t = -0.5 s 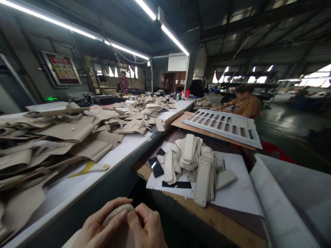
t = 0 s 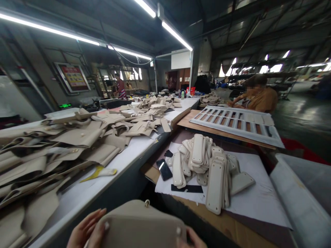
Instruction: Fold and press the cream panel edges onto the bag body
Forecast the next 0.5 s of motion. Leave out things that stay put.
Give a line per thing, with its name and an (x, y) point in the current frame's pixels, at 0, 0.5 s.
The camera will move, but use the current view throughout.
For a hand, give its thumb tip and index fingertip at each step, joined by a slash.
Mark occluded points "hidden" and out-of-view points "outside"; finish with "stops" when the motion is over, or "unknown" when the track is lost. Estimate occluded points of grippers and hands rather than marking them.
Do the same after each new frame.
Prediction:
beige leather bag body: (133, 246) outside

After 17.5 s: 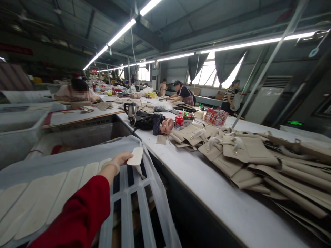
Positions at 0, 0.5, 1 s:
cream rounded panel: hidden (119, 149) (195, 226)

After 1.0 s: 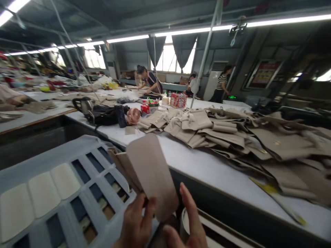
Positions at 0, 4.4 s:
beige leather bag body: (209, 233) outside
cream rounded panel: (152, 176) (234, 245)
left hand: (152, 204)/(152, 208) (187, 214)/(191, 210)
right hand: (166, 228)/(182, 191) (201, 228)/(190, 215)

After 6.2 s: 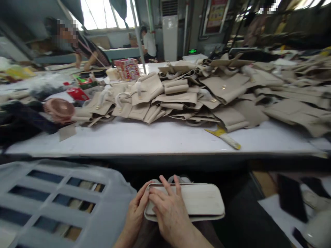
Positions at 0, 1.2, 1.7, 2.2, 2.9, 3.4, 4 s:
beige leather bag body: (184, 205) (186, 201) (183, 202) (178, 203) (175, 200) (175, 196) (175, 195)
cream rounded panel: (185, 200) (186, 201) (184, 203) (179, 203) (177, 200) (178, 199) (178, 197)
left hand: (149, 193)/(151, 184) (220, 240)/(223, 214) (226, 238)/(226, 217) (223, 220)/(222, 208) (211, 213)/(217, 211) (213, 213)/(214, 209) (191, 191)/(206, 191)

